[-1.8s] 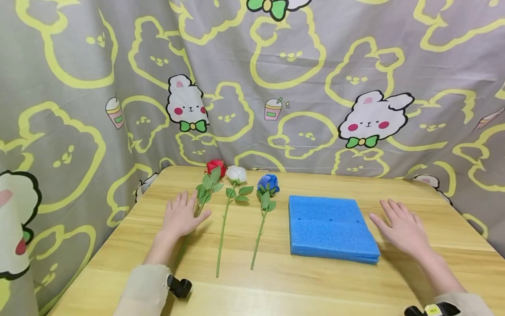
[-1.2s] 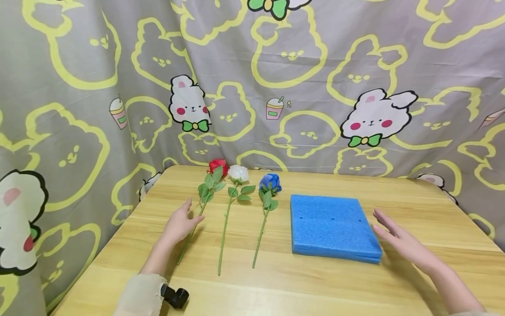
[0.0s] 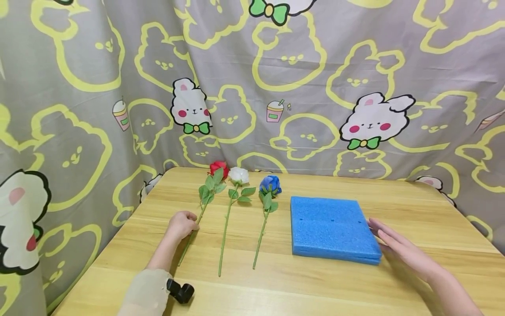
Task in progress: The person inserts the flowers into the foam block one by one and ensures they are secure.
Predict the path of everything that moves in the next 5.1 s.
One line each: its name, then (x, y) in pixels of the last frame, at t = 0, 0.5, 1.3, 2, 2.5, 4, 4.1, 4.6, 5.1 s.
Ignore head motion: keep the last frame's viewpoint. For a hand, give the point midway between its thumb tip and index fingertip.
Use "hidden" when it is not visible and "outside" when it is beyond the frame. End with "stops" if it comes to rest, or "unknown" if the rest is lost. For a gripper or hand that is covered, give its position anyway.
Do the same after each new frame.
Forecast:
red rose: (208, 199) (209, 200) (211, 200) (209, 181) (219, 174) (280, 152) (285, 150) (306, 150) (328, 148)
left hand: (196, 225) (197, 225) (202, 227) (204, 213) (213, 209) (277, 195) (282, 193) (300, 189) (317, 188)

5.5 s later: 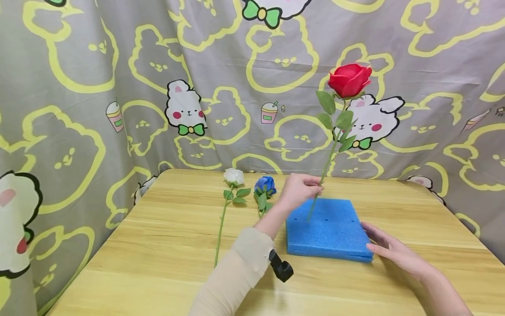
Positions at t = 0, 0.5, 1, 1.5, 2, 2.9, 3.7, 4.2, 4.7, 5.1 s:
red rose: (334, 146) (344, 148) (357, 149) (362, 153) (366, 157) (374, 166) (371, 167) stops
left hand: (326, 186) (339, 186) (353, 185) (360, 186) (364, 188) (365, 198) (363, 202) (364, 203) (360, 205) (346, 197)

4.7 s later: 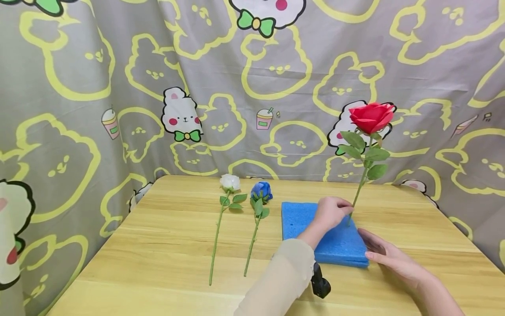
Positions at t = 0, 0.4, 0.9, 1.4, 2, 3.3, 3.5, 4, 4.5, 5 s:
left hand: (355, 209) (341, 201) (321, 195) (293, 196) (246, 196) (215, 222) (216, 224) (214, 225) (214, 225) (219, 228)

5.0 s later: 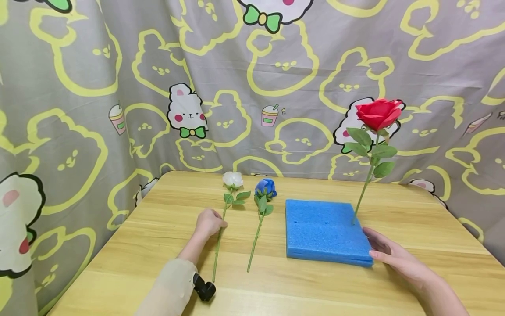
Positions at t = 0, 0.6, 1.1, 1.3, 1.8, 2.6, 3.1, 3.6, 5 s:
white rose: (226, 207) (230, 209) (229, 209) (228, 208) (228, 208) (224, 193) (227, 187) (233, 177) (288, 153)
left hand: (223, 224) (221, 227) (220, 224) (220, 224) (220, 223) (223, 214) (228, 208) (238, 201) (291, 177)

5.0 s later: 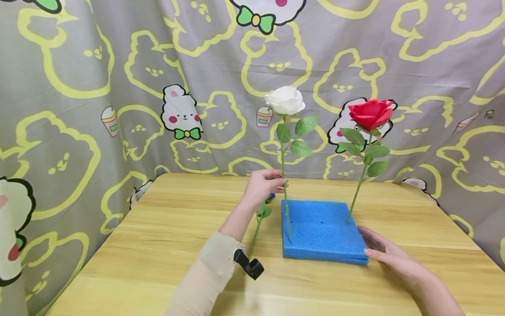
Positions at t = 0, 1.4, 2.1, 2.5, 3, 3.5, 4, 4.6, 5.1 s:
white rose: (282, 154) (322, 152) (329, 154) (329, 157) (332, 161) stops
left hand: (286, 177) (324, 174) (328, 177) (329, 180) (330, 185) (330, 189) (329, 189) (325, 190) (289, 188)

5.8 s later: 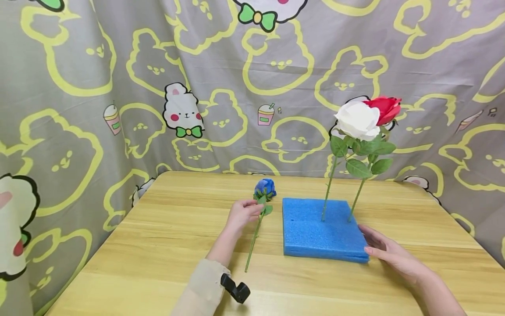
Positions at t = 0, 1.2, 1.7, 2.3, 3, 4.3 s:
blue rose: (260, 219) (265, 219) (268, 217) (264, 213) (255, 198) (263, 174)
left hand: (260, 204) (262, 228) (265, 228) (262, 224) (256, 215) (266, 188)

